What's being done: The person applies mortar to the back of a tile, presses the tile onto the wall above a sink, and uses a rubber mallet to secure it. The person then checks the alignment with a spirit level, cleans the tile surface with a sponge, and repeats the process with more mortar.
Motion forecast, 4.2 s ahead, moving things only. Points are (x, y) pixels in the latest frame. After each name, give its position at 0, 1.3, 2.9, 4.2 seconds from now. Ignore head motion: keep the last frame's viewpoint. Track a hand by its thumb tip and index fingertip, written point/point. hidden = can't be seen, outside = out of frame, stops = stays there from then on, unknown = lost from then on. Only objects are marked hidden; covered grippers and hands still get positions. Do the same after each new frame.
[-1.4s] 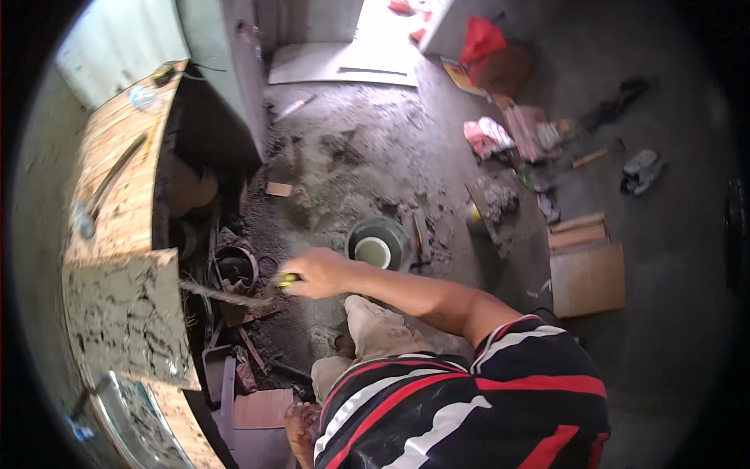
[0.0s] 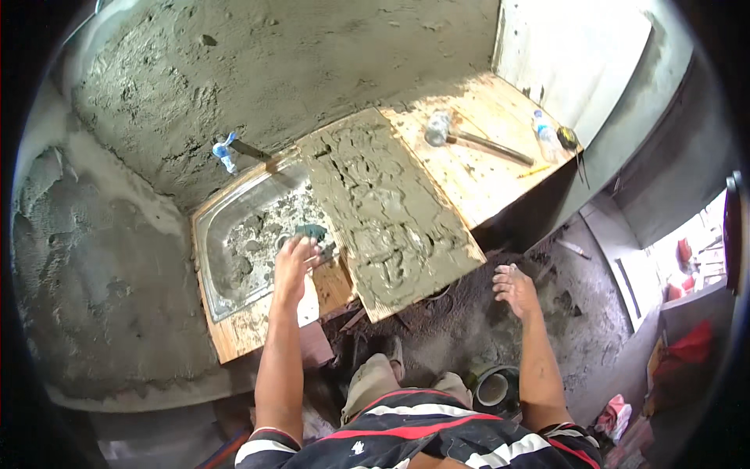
large white ribbed tile with mortar backing: (384, 209) (391, 195) (204, 241) (116, 160)
left hand: (307, 241)/(306, 234) (318, 174)/(326, 175) (208, 296)/(212, 282) (151, 241)/(152, 229)
right hand: (514, 267)/(500, 270) (546, 222)/(506, 191) outside/(186, 16) (138, 29)/(145, 2)

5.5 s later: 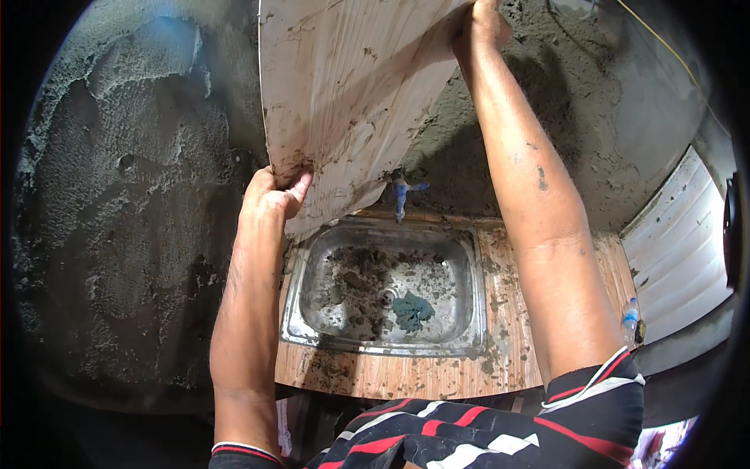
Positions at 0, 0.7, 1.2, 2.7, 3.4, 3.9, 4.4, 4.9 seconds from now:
large white ribbed tile with mortar backing: (346, 88) (341, 96) (341, 89) (351, 97) (340, 105) (337, 106) (330, 106) (324, 112)
left hand: (278, 163)/(287, 153) (277, 146)/(288, 144) (274, 144)/(291, 150) (281, 135)/(300, 142) (270, 142)/(287, 149) (268, 145)/(285, 149) (271, 158)/(287, 163) (263, 157)/(285, 174)
right hand: outside/(478, 11) outside/(472, 13) outside/(466, 13) outside/(484, 15) outside/(465, 5) outside outside outside

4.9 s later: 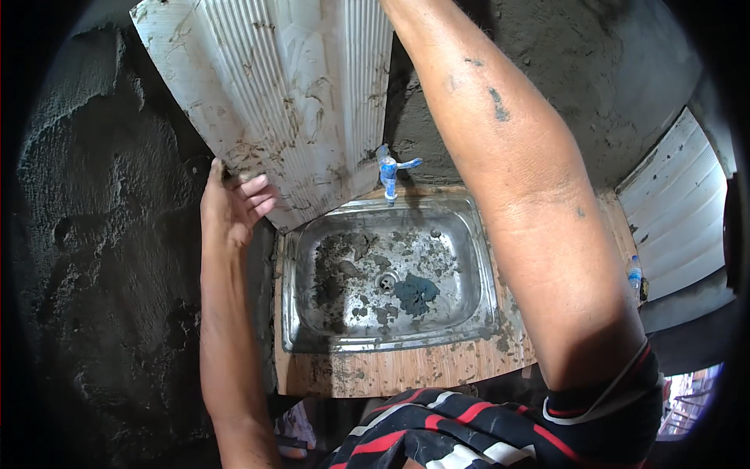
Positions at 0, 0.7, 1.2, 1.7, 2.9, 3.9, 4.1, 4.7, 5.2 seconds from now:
large white ribbed tile with mortar backing: (287, 94) (285, 95) (288, 94) (297, 80) (310, 88) (280, 79) (301, 84) (311, 95) (319, 105)
rubber mallet: hidden hidden (585, 244) (585, 244) (585, 244) (585, 244) (583, 260) (451, 236) (381, 215)
left hand: (225, 159)/(254, 172) (245, 172)/(239, 170) (250, 163)/(238, 159) (251, 140)/(238, 136) (279, 133)/(249, 121) (287, 140)/(248, 121) (305, 139)/(255, 106) (312, 159)/(303, 105) (318, 157)/(308, 104)
right hand: outside outside (358, 81)/(374, 77) (357, 74)/(375, 73) (365, 66)/(379, 67) (525, 228)/(532, 215) (585, 267)/(593, 261) (457, 243)/(465, 240) (387, 222)/(404, 218)

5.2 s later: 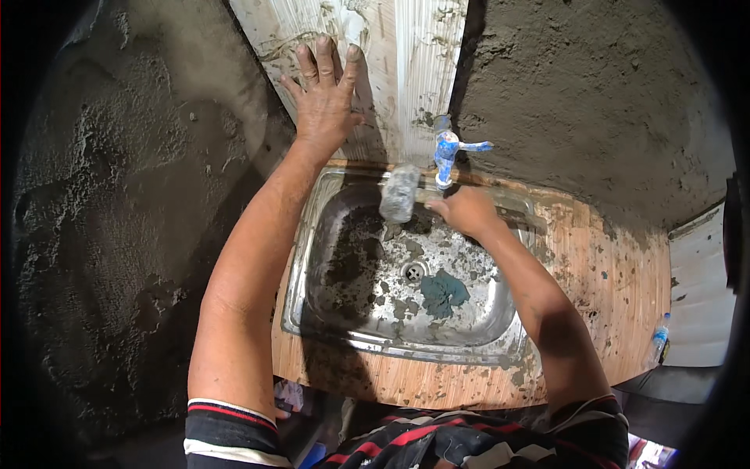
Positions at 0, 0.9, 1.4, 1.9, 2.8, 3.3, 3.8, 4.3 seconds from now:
large white ribbed tile with mortar backing: (373, 53) (367, 42) (362, 30) (356, 32) (370, 43) (369, 46) (368, 39) (374, 47)
rubber mallet: (427, 202) (378, 181) (406, 179) (406, 224) (358, 182) (343, 181) (400, 212) (421, 189)
left hand: (363, 114)/(358, 48) (361, 115)/(357, 48) (370, 120)/(356, 46) (356, 113)/(352, 47) (346, 96)/(360, 28) (345, 97)/(360, 28) (366, 98)/(361, 21) (383, 102)/(356, 23)
right hand: (432, 206)/(452, 205) (377, 185)/(393, 182) (408, 188)/(426, 186) (406, 230)/(423, 223) (366, 186)/(382, 181) (359, 183)/(370, 180) (399, 217)/(416, 211) (425, 193)/(440, 188)

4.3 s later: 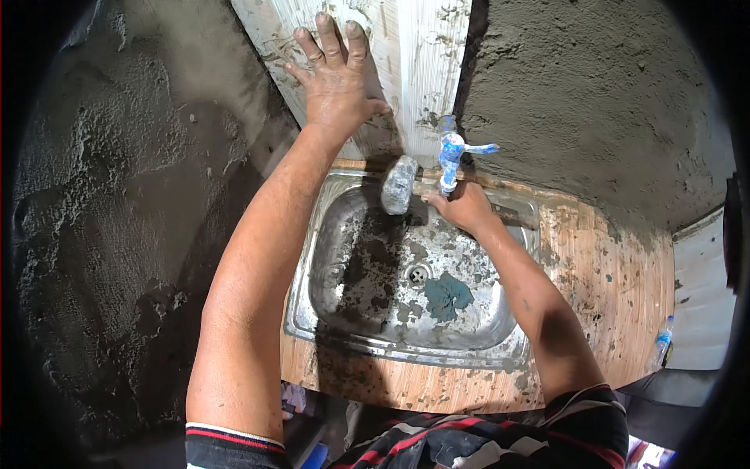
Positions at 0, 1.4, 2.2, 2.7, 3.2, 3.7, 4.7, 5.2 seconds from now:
large white ribbed tile with mortar backing: (375, 47) (347, 7) outside outside outside outside (374, 5) (360, 1)
rubber mallet: (423, 191) (420, 197) (508, 263) outside outside (485, 23) (320, 42) (333, 16)
left hand: (384, 103)/(356, 23) (375, 61)/outside (376, 65)/outside (424, 42)/outside (417, 44)/outside (394, 47)/outside (405, 65)/(397, 68) (405, 70)/(322, 58)
right hand: (428, 195)/(442, 190) (420, 205)/(439, 205) (511, 271)/(525, 269) outside outside (508, 28)/(520, 43) (324, 42)/(366, 38) (347, 8)/(376, 7)

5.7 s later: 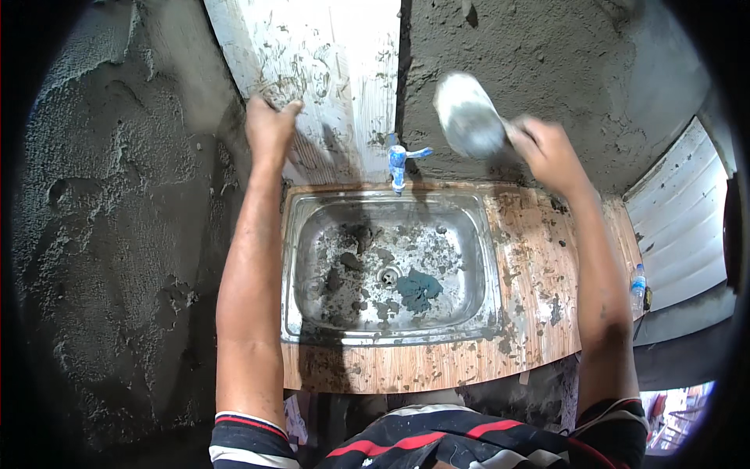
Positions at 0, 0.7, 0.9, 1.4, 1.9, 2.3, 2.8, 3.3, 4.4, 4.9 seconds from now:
large white ribbed tile with mortar backing: (322, 64) (313, 80) (313, 80) (324, 81) (330, 83) (326, 82) (327, 83) (334, 86) (315, 46) (319, 42)
rubber mallet: (498, 127) (498, 284) (503, 288) (385, 235) (376, 193) (384, 190) (371, 200) (325, 190) (380, 238) (341, 47)
left hand: (299, 104)/(258, 93) (387, 194)/(358, 184) (409, 198)/(383, 191) (312, 112)/(316, 47) (319, 120)/(320, 49) (322, 114)/(324, 49) (321, 114)/(325, 50) (320, 119)/(321, 50) (317, 124)/(318, 61) (345, 93)/(290, 35)
right hand: (508, 134)/(511, 136) (502, 289)/(509, 284) (507, 294)/(512, 289) (392, 241)/(403, 234) (381, 200)/(391, 193) (396, 202)/(416, 202) (377, 210)/(391, 207) (344, 199)/(346, 196) (384, 247)/(398, 245) (359, 46)/(363, 43)

